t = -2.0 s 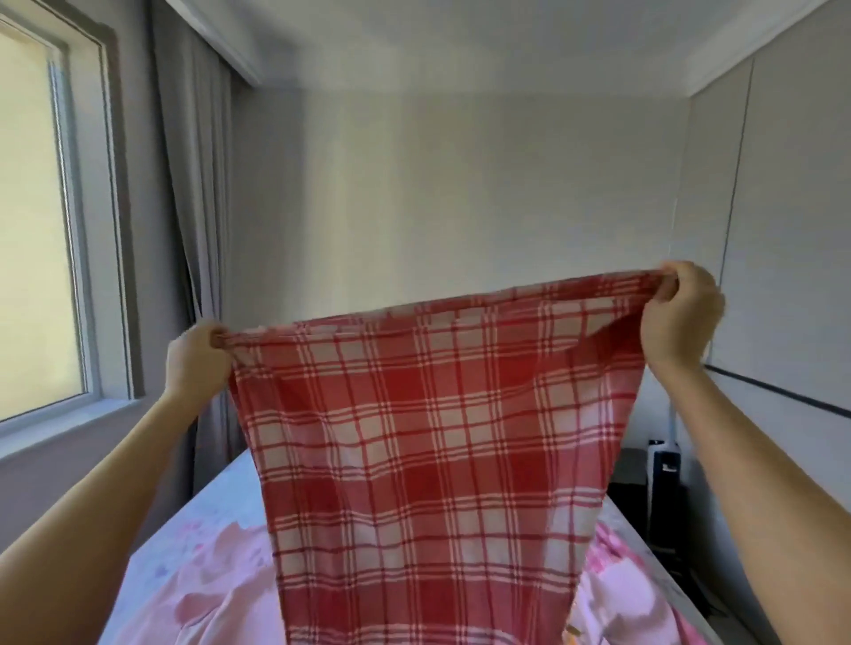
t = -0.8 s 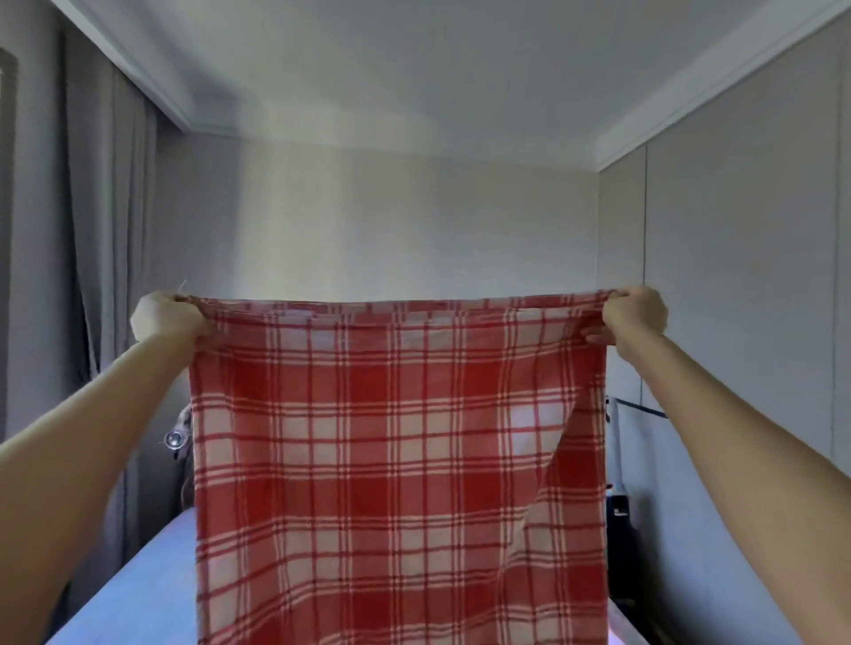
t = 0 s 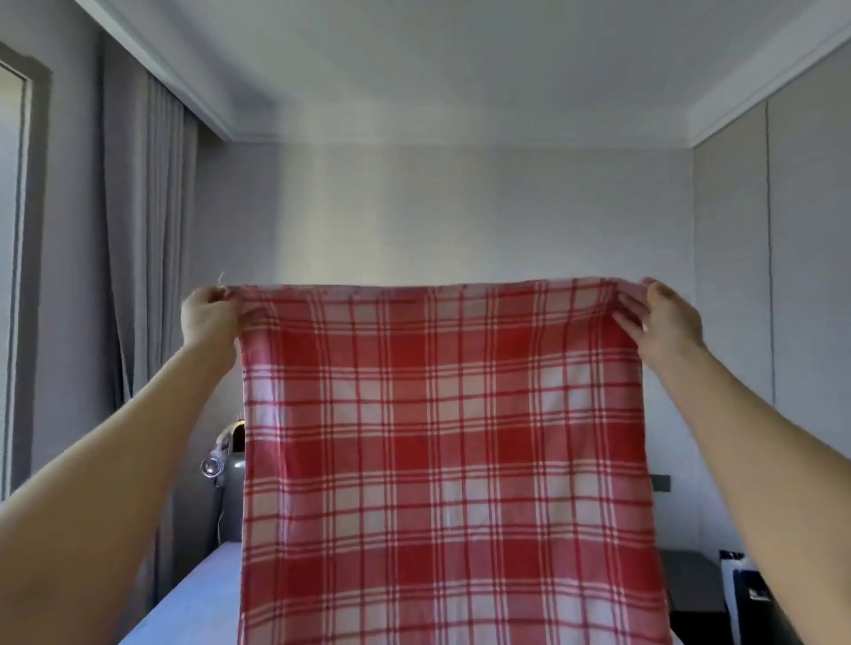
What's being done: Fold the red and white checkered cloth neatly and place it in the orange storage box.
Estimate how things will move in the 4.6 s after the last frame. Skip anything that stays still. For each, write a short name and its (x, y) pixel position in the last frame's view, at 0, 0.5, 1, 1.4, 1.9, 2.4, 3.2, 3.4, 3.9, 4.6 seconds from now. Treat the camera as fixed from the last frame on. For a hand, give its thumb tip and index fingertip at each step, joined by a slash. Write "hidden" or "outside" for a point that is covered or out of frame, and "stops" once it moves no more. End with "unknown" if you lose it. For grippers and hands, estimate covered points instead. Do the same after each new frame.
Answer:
red and white checkered cloth: (445, 479) (437, 554) outside hidden hidden hidden hidden outside outside hidden
left hand: (250, 303)/(247, 300) (205, 338)/(187, 327) outside unknown
right hand: (640, 290)/(634, 285) (721, 334)/(710, 334) outside unknown

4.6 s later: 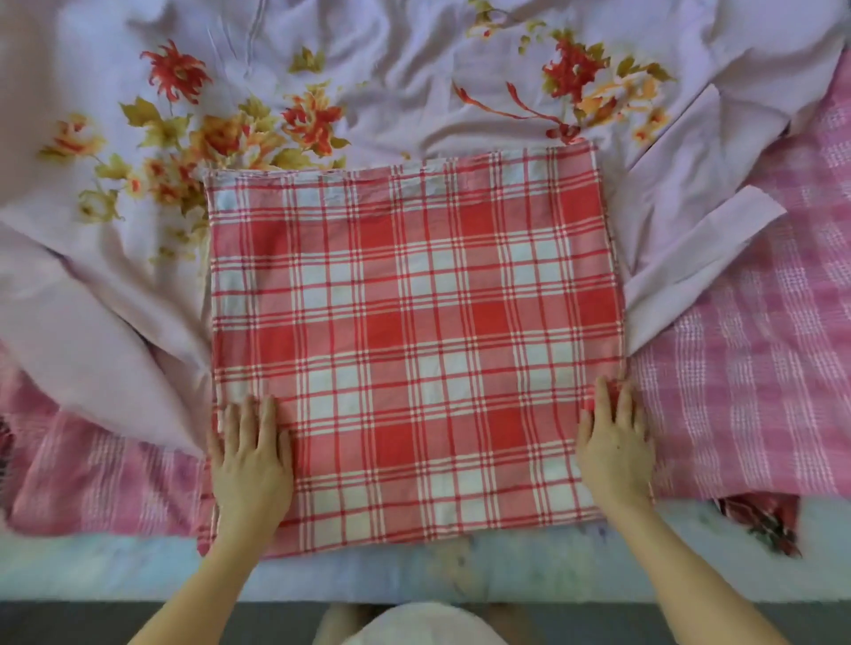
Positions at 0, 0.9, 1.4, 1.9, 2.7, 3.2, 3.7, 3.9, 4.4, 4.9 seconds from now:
red and white checkered cloth: (415, 348) (422, 365) (422, 272) (410, 261) (397, 258) (396, 257) (396, 247) (389, 230) (351, 267) (348, 264)
left hand: (280, 433)/(264, 405) (175, 546)/(170, 539) unknown
right hand: (588, 415)/(602, 390) (685, 450)/(699, 447) (641, 162)/(657, 148) (592, 122)/(602, 135) (597, 282)/(628, 301) (578, 287)/(592, 304) (603, 251)/(605, 241) (518, 234)/(541, 244) (398, 321)/(399, 327) (442, 253)/(459, 250)

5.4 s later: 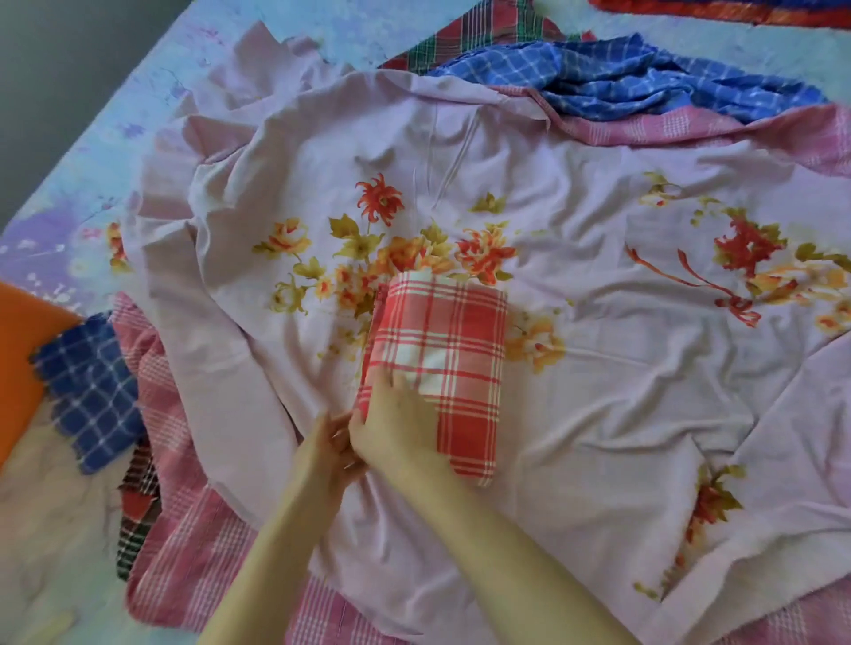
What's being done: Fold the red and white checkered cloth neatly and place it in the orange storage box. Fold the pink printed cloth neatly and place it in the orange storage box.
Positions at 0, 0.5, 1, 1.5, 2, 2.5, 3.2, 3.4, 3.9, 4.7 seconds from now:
red and white checkered cloth: (436, 370) (423, 375) (406, 456) outside hidden outside outside outside outside outside
left hand: (336, 407)/(368, 413) (361, 415)/(348, 428) (351, 497)/(346, 500) outside unknown
right hand: (364, 408)/(382, 360) (457, 432)/(476, 428) (396, 543)/(408, 543) outside/(478, 626) unknown

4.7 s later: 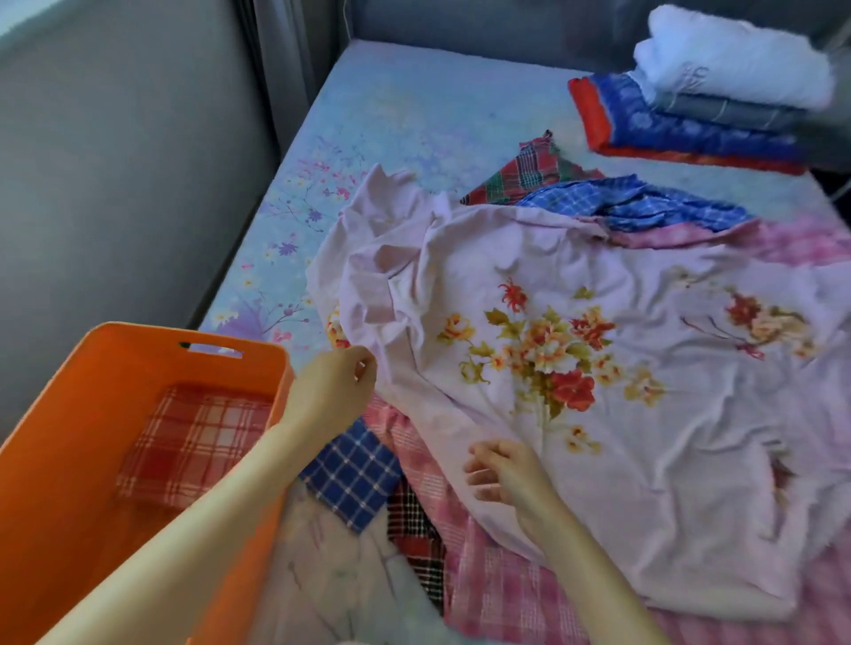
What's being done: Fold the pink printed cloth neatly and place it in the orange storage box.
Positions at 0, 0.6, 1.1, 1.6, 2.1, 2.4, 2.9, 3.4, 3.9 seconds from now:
pink floral printed cloth: (592, 386) (592, 386) (597, 390) (593, 388) (592, 389) (606, 395) (634, 409) (648, 413) (663, 424)
left hand: (366, 355)/(365, 368) (642, 475)/(645, 489) (766, 479)/(747, 487) outside (831, 505)/(848, 500) outside outside outside outside
right hand: (473, 450)/(468, 460) (790, 590)/(785, 610) (790, 521)/(786, 527) outside outside outside outside outside outside

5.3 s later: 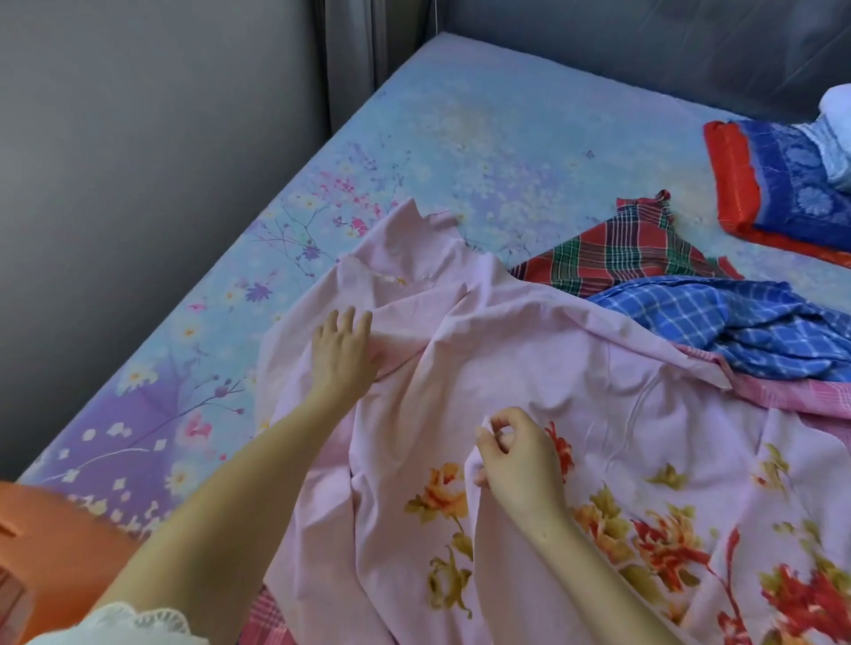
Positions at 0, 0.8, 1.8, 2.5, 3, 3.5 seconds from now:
pink floral printed cloth: (558, 459) outside (611, 632) outside hidden hidden
left hand: (374, 355)/(362, 321) (570, 625)/(589, 627) (487, 527)/(503, 492) outside unknown
right hand: (482, 421)/(483, 437) (654, 504)/(658, 523) (733, 642)/outside outside unknown

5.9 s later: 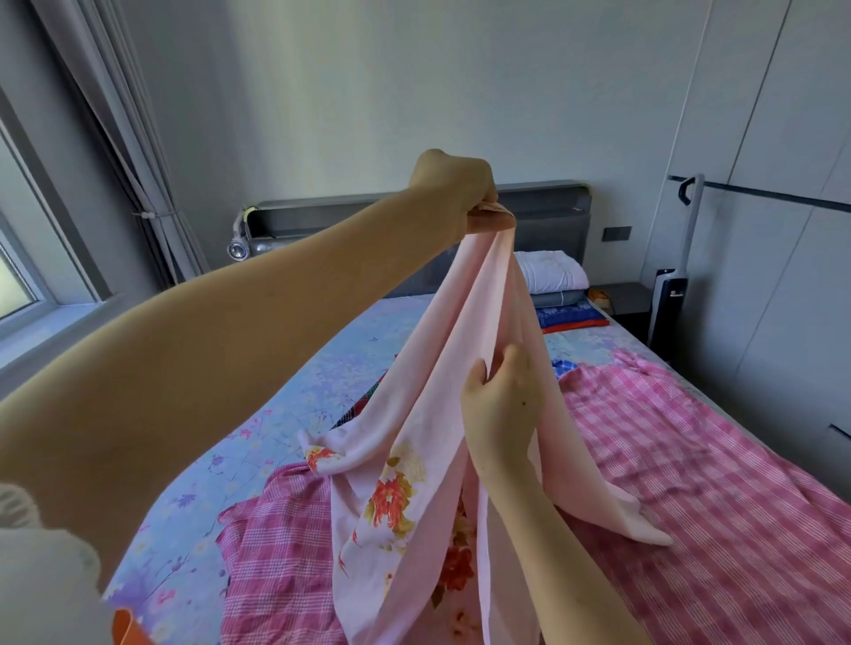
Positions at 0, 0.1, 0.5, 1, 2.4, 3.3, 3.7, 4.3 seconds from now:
pink floral printed cloth: (459, 446) (451, 444) (435, 467) (430, 484) (457, 416) (460, 401) (500, 337) (546, 511)
right hand: (478, 360)/(485, 365) (485, 366)/(499, 361) (500, 367)/(515, 385) (443, 349)/(457, 357) (512, 432)/(550, 426) (635, 342)/(639, 341) (587, 211)/(634, 236) (730, 456)/(744, 449)

